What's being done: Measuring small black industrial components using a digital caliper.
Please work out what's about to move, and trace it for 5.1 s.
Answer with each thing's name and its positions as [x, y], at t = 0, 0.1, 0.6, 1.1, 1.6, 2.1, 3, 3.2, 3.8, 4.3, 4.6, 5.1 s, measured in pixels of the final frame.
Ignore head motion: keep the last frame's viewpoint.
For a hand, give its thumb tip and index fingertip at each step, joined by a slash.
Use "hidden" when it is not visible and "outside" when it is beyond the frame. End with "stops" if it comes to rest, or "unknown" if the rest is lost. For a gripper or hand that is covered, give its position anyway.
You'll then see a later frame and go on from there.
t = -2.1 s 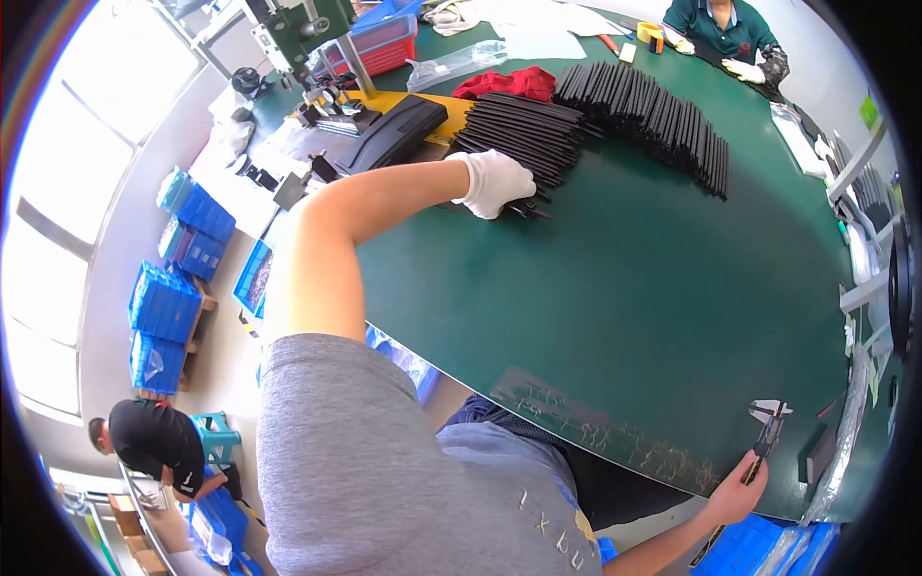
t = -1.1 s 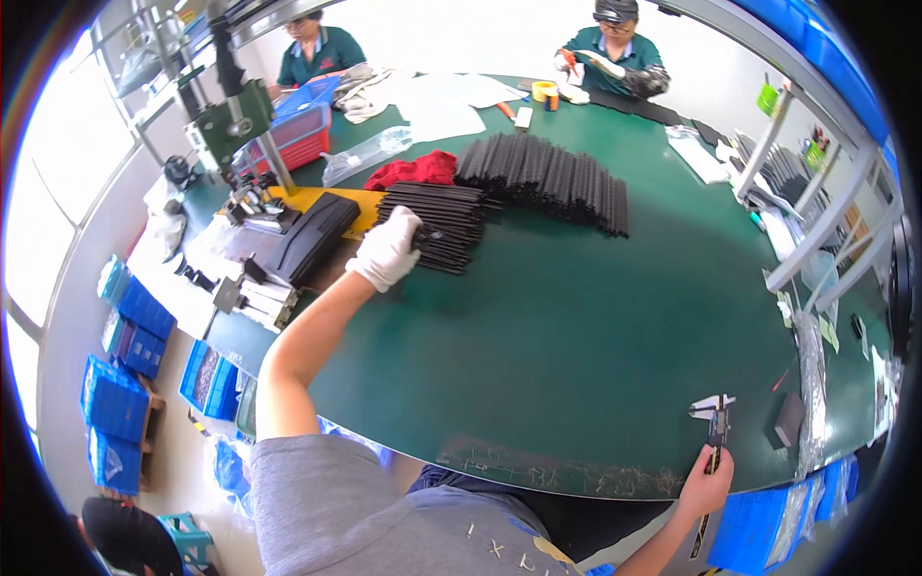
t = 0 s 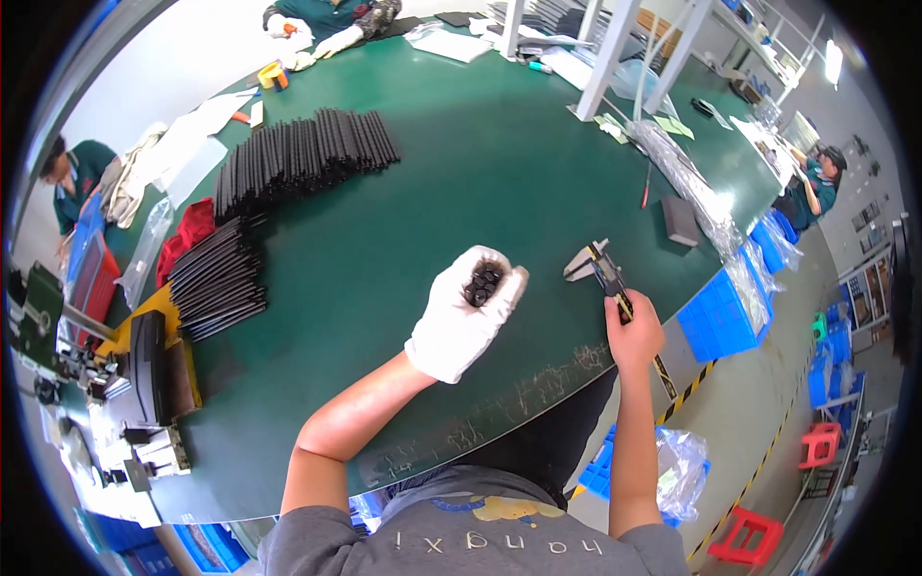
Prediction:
digital caliper: [609, 278] [611, 280] [648, 334] [665, 305] [635, 300] [631, 307] [633, 304] [630, 304] [638, 307] [634, 309] [628, 307] [608, 310]
bundle of black rods: [483, 284] [486, 298] [502, 332] [525, 339] [527, 352] [525, 358] [531, 360] [526, 362] [529, 357] [529, 354] [530, 354] [521, 359]
left hand: [524, 283]/[511, 285] [527, 293]/[515, 295] [539, 327]/[531, 327] [561, 345]/[570, 326] [564, 354]/[573, 333] [571, 359]/[577, 345] [571, 360]/[584, 336] [568, 359]/[580, 337] [569, 358]/[579, 338] [562, 375]/[583, 360] [554, 390]/[578, 376] [548, 392]/[572, 377]
right hand: [611, 298]/[625, 293] [615, 299]/[629, 294] [659, 360]/[700, 350] [661, 352]/[700, 317] [646, 345]/[666, 301] [636, 347]/[670, 330] [640, 345]/[676, 327] [637, 345]/[677, 332] [645, 349]/[672, 327] [642, 345]/[670, 322] [633, 341]/[665, 315] [624, 343]/[661, 319]

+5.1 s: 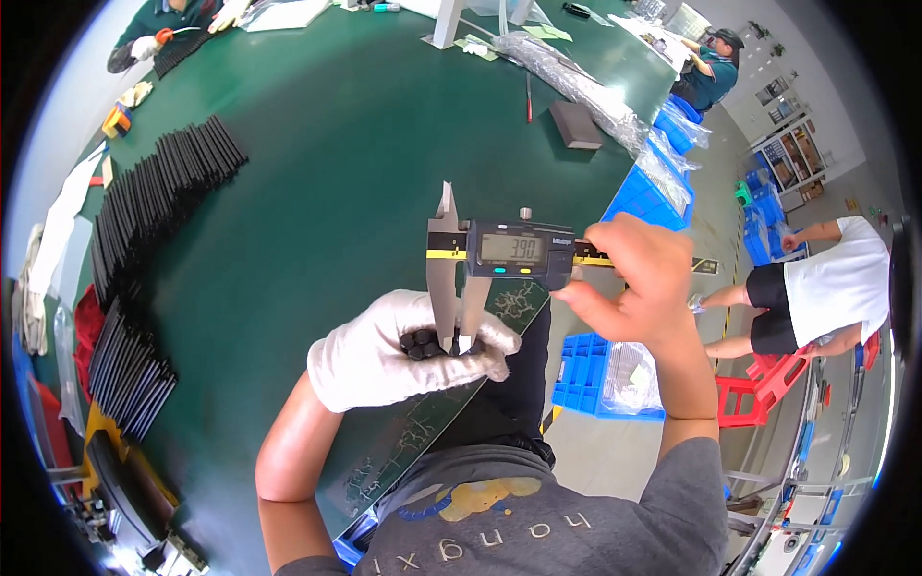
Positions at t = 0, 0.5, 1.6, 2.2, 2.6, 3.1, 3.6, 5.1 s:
digital caliper: [523, 252] [543, 232] [548, 241] [541, 234] [539, 242] [542, 238] [536, 246] [531, 246]
bundle of black rods: [436, 344] [451, 327] [453, 330] [461, 333] [470, 341] [468, 332] [471, 325] [479, 360]
left hand: [480, 373]/[503, 346] [497, 348]/[518, 321] [497, 338]/[515, 308] [502, 345]/[520, 317] [507, 354]/[527, 326] [510, 343]/[521, 313] [512, 332]/[518, 307] [506, 392]/[529, 365]
right hand: [553, 285]/[590, 247] [568, 276]/[598, 242] [571, 285]/[607, 249] [571, 279]/[599, 241] [562, 283]/[605, 252] [570, 290]/[597, 248] [561, 292]/[606, 268] [561, 280]/[586, 236]

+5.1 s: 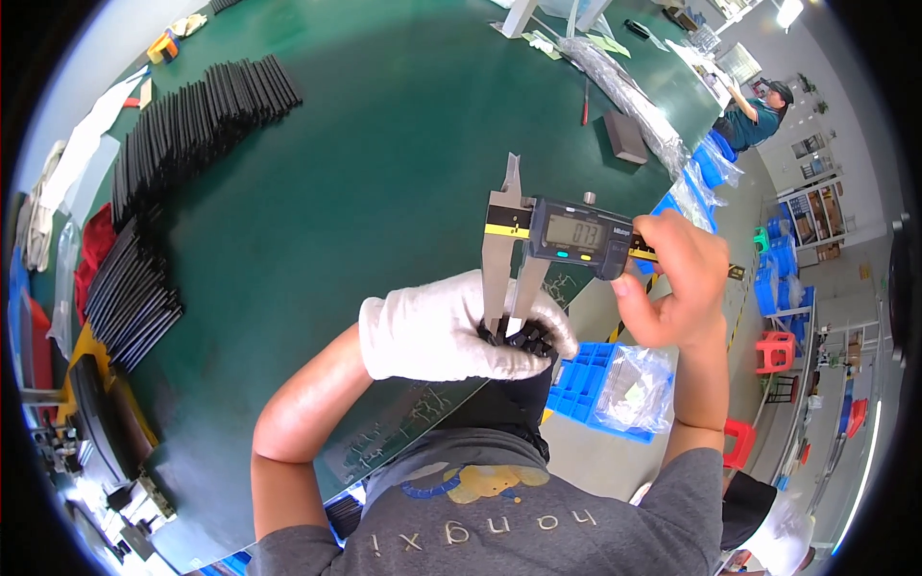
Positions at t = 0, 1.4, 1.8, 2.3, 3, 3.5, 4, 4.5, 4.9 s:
digital caliper: [583, 238] [584, 229] [564, 299] [547, 247] [527, 238] [640, 238] [622, 236] [609, 243] [626, 249]
bundle of black rods: [519, 337] [473, 306] [435, 260] hidden hidden [525, 288] [528, 298] [517, 304] [515, 286]
left hand: [541, 372]/[565, 350] [516, 321]/[523, 304] [405, 154]/[403, 170] [400, 198]/[420, 220] [514, 280]/[514, 244] [559, 298]/[556, 278] [563, 322]/[565, 302] [551, 330]/[559, 303] [562, 307]/[551, 287]
right hand: [605, 275]/[636, 238] [582, 275]/[593, 258] [525, 337]/[552, 299] [529, 262]/[537, 260] [525, 283]/[556, 237] [640, 282]/[666, 257] [630, 280]/[656, 257] [621, 286]/[651, 271] [632, 296]/[657, 277]

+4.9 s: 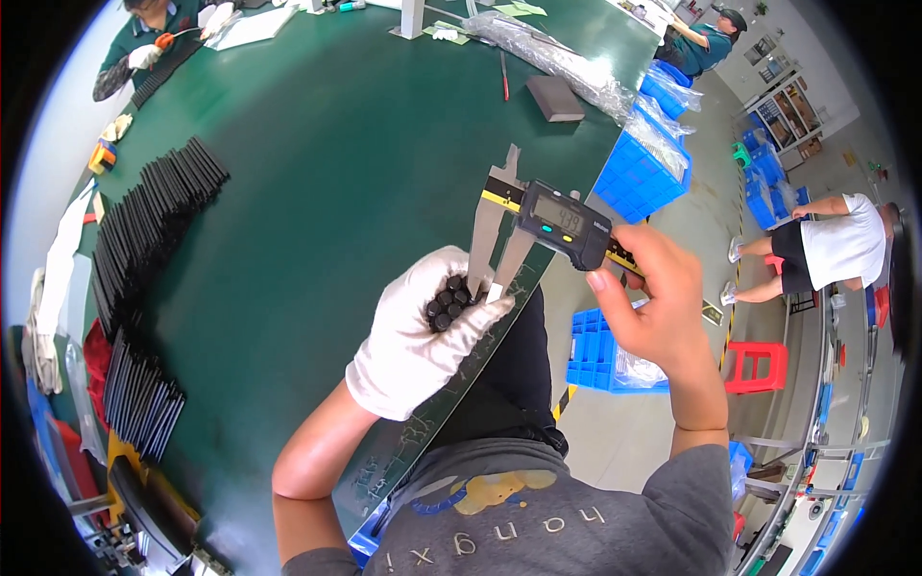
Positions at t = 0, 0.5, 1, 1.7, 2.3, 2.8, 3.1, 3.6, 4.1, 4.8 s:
digital caliper: [565, 225] [558, 229] [563, 220] [547, 217] [619, 173] [588, 217] [605, 190] [577, 215] [570, 210] [536, 197]
bundle of black rods: [449, 302] [449, 304] [458, 313] [463, 327] [467, 303] [452, 307] [454, 301] [472, 307] [465, 302] [443, 290]
left hand: [506, 309]/[488, 292] [504, 305]/[486, 286] [501, 317]/[499, 292] [510, 358]/[523, 318] [512, 319]/[503, 295] [501, 314]/[488, 269] [502, 309]/[488, 269] [512, 316]/[505, 279] [510, 307]/[502, 270] [485, 294]/[479, 258]
right hand: [585, 273]/[609, 245] [573, 279]/[606, 258] [589, 269]/[609, 234] [568, 252]/[599, 208] [607, 228]/[627, 191] [608, 253]/[646, 198] [619, 241]/[656, 194] [595, 260]/[622, 219] [589, 249]/[632, 216] [561, 238]/[614, 206]

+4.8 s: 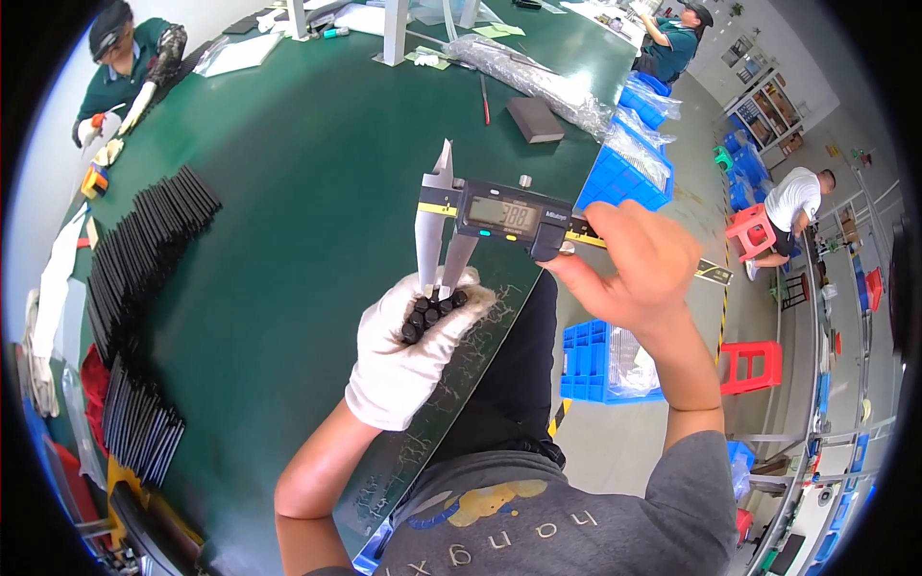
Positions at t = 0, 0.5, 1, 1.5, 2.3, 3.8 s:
digital caliper: [516, 219] [547, 220] [543, 225] [539, 223] [528, 224] [499, 225]
bundle of black rods: [431, 312] [434, 310] [439, 318] [438, 315] [438, 319] [452, 347]
left hand: [471, 315]/[464, 280] [475, 322]/[475, 290] [480, 332]/[494, 301] [476, 330]/[490, 294] [472, 333]/[499, 292] [479, 378]/[517, 347]
right hand: [542, 257]/[592, 223] [563, 251]/[594, 210] [551, 256]/[606, 215] [553, 255]/[599, 212] [539, 249]/[582, 201] [526, 251]/[549, 200]

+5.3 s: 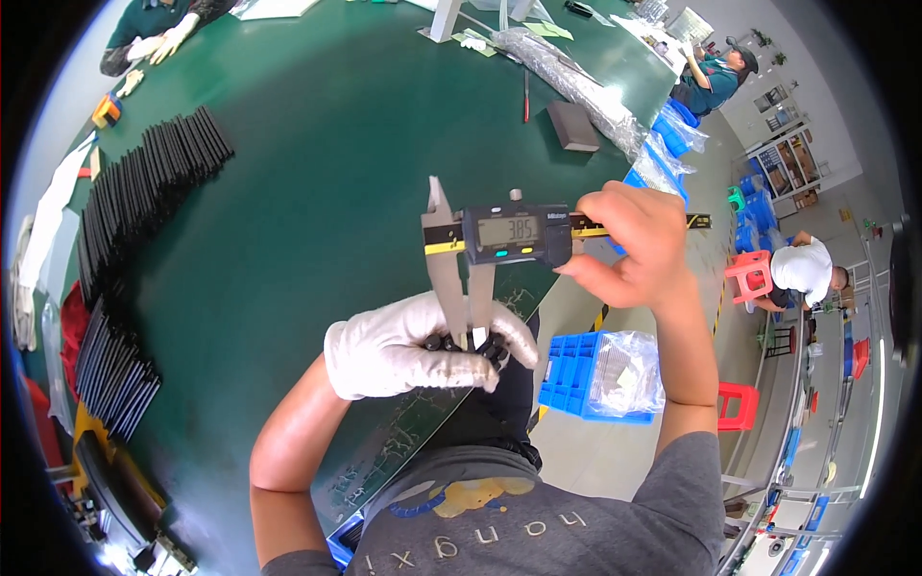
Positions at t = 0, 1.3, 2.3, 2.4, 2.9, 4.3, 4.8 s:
digital caliper: [520, 235] [565, 227] [641, 205] [609, 169] [515, 216] [514, 237] [520, 218]
bundle of black rods: [465, 347] [479, 302] [507, 293] [485, 258] [147, 291] [193, 153] [215, 130]
left hand: [498, 376]/[527, 355] [508, 308]/[511, 281] [534, 305]/[521, 274] [501, 273]/[484, 257] [135, 212]/[141, 242] [207, 119]/[171, 134] [242, 111]/[214, 109]
right hand: [553, 264]/[587, 221] [584, 280]/[620, 249] [634, 253]/[646, 227] [608, 211]/[605, 206] [523, 239]/[537, 234] [524, 260]/[535, 251] [525, 243]/[539, 240]

